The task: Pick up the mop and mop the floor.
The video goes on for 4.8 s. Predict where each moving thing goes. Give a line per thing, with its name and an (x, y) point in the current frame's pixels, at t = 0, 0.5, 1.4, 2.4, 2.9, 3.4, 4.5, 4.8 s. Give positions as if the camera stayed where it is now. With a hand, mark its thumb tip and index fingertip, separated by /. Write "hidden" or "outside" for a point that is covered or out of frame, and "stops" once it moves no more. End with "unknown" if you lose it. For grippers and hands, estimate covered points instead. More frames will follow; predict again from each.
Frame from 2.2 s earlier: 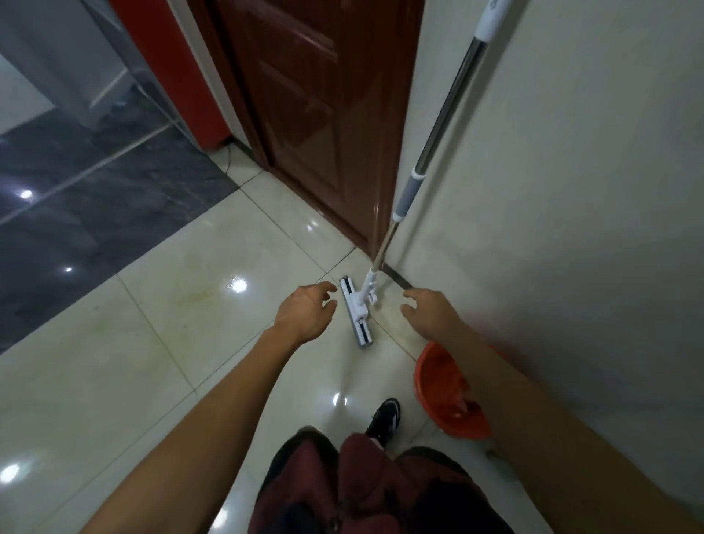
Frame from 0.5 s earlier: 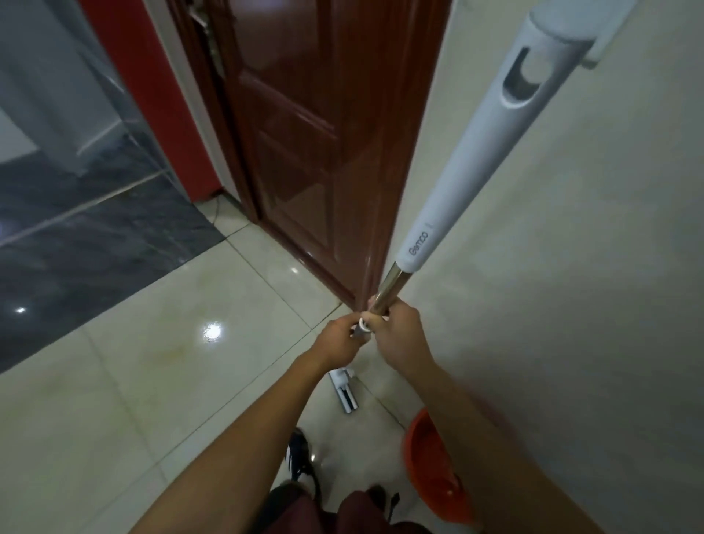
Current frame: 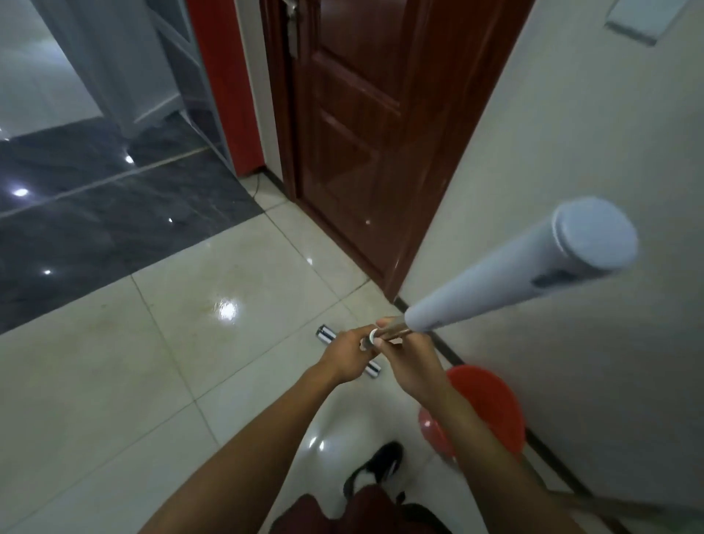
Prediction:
white sponge mop with metal pole: (368, 341) (338, 483) outside outside outside outside outside outside
left hand: (378, 347)/(386, 339) (343, 492)/(351, 472) outside outside outside outside outside outside
right hand: (376, 343)/(369, 343) outside/(327, 514) outside outside outside outside outside outside

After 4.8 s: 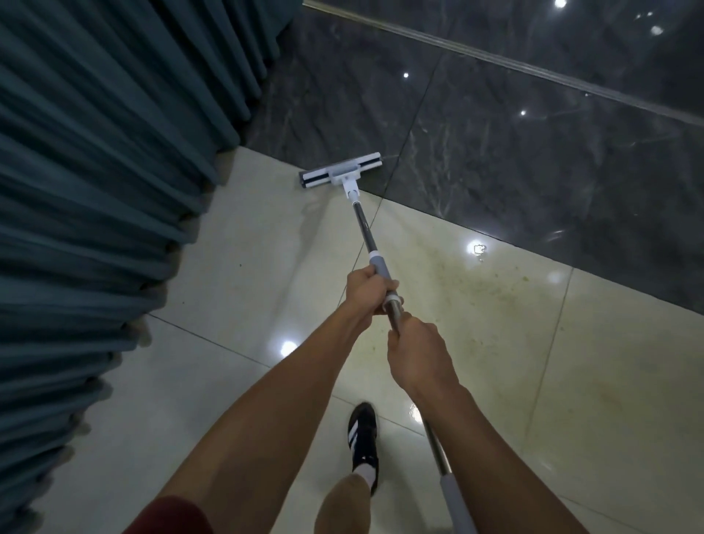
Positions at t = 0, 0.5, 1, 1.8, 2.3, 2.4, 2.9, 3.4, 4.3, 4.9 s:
white sponge mop with metal pole: (381, 268) (370, 268) (401, 353) outside (432, 474) (417, 441) (410, 474) outside outside outside
left hand: (395, 287)/(389, 282) (386, 284)/(379, 277) (414, 362)/(401, 354) outside (440, 468)/(420, 443) (426, 439)/(415, 419) (418, 465)/(411, 461) outside outside outside
right hand: (395, 326)/(401, 325) (388, 363)/(383, 349) (430, 470)/(438, 431) outside outside outside/(454, 519) outside outside outside outside

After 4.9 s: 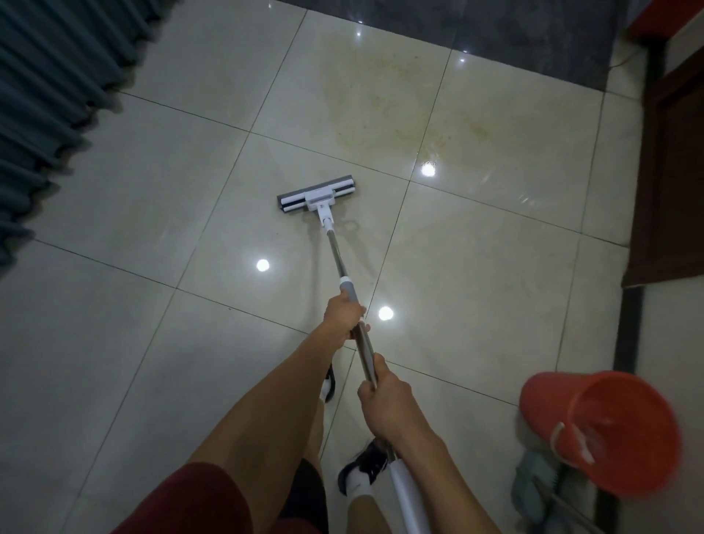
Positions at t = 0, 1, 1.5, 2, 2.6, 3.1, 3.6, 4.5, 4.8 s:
white sponge mop with metal pole: (350, 292) (310, 115) outside outside outside outside outside (354, 123) (370, 195)
left hand: (362, 311)/(353, 297) (324, 148)/(321, 141) (335, 39)/(332, 37) outside outside outside (362, 8)/(356, 19) (362, 153)/(357, 158) (377, 220)/(371, 225)
right hand: (365, 379)/(372, 348) (322, 182)/(323, 154) (341, 34)/(343, 15) outside outside outside outside (357, 161)/(363, 158) (377, 253)/(385, 239)

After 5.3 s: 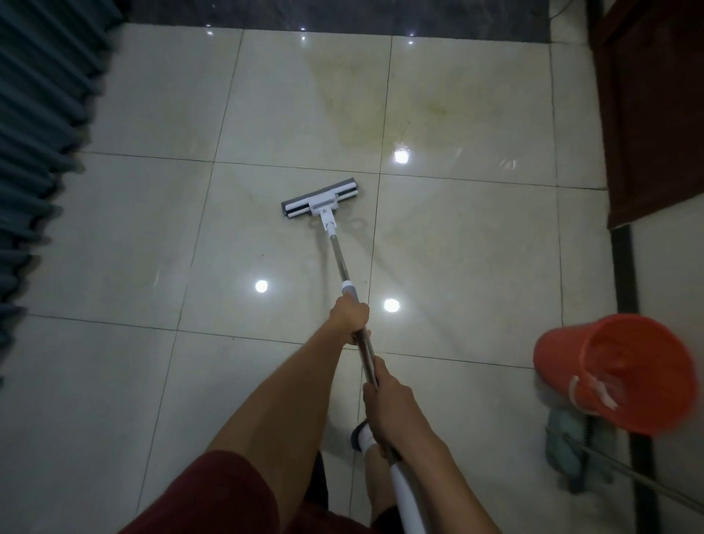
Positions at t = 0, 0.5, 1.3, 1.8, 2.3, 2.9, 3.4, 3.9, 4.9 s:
white sponge mop with metal pole: (350, 293) (296, 323) (308, 209) (319, 113) (303, 13) outside outside outside (314, 175)
left hand: (361, 310)/(357, 312) (311, 338)/(310, 332) (319, 228)/(314, 223) (330, 142)/(321, 139) (313, 48)/(309, 50) outside outside (330, 9)/(325, 11) (326, 202)/(323, 197)
right hand: (369, 379)/(371, 357) (277, 425)/(290, 395) (297, 261)/(304, 249) (316, 141)/(322, 137) (299, 22)/(301, 28) outside outside outside/(315, 0) (292, 222)/(297, 220)

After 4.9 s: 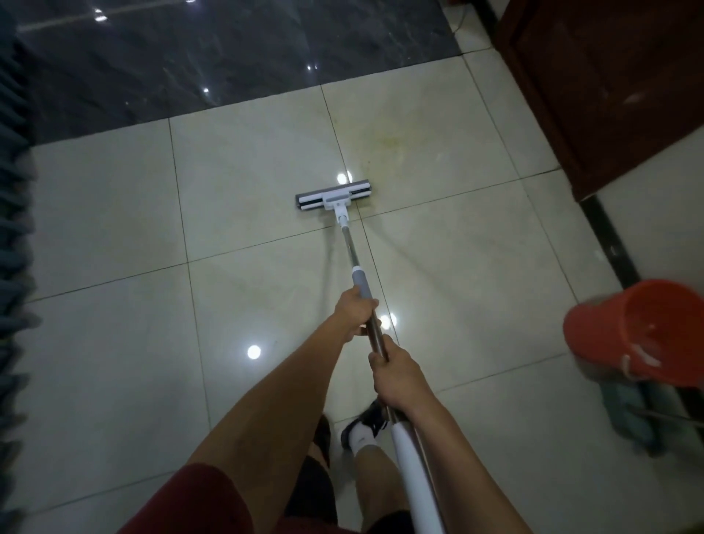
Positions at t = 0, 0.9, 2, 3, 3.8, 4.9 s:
white sponge mop with metal pole: (361, 283) (368, 475) (366, 213) (357, 27) (366, 22) (408, 177)
left hand: (377, 302)/(364, 293) (379, 486)/(357, 450) (376, 236)/(366, 229) (364, 53)/(355, 60) (374, 52)/(365, 56) (412, 205)/(406, 206)
right hand: (374, 351)/(370, 341) outside (370, 263)/(372, 244) (363, 42)/(365, 40) (375, 38)/(376, 35) (412, 225)/(415, 211)

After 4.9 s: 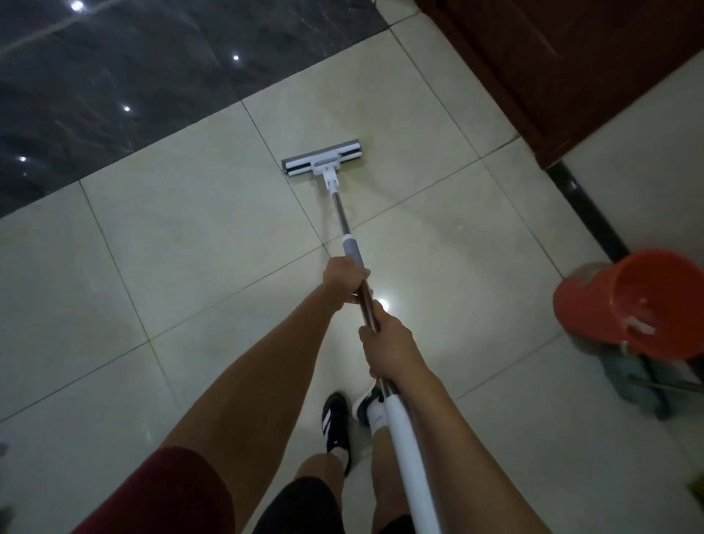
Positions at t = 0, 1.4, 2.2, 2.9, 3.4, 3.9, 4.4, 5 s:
white sponge mop with metal pole: (352, 251) (394, 505) (369, 254) (373, 71) outside outside (401, 27) (447, 149)
left hand: (366, 274)/(360, 274) (401, 506)/(398, 512) (378, 276)/(372, 278) (383, 103)/(378, 107) outside/(348, 6) outside (410, 65)/(403, 71) (451, 182)/(445, 187)
right hand: (368, 325)/(369, 297) outside (375, 320)/(374, 305) (383, 105)/(383, 102) outside outside (404, 61)/(400, 61) (460, 204)/(455, 200)

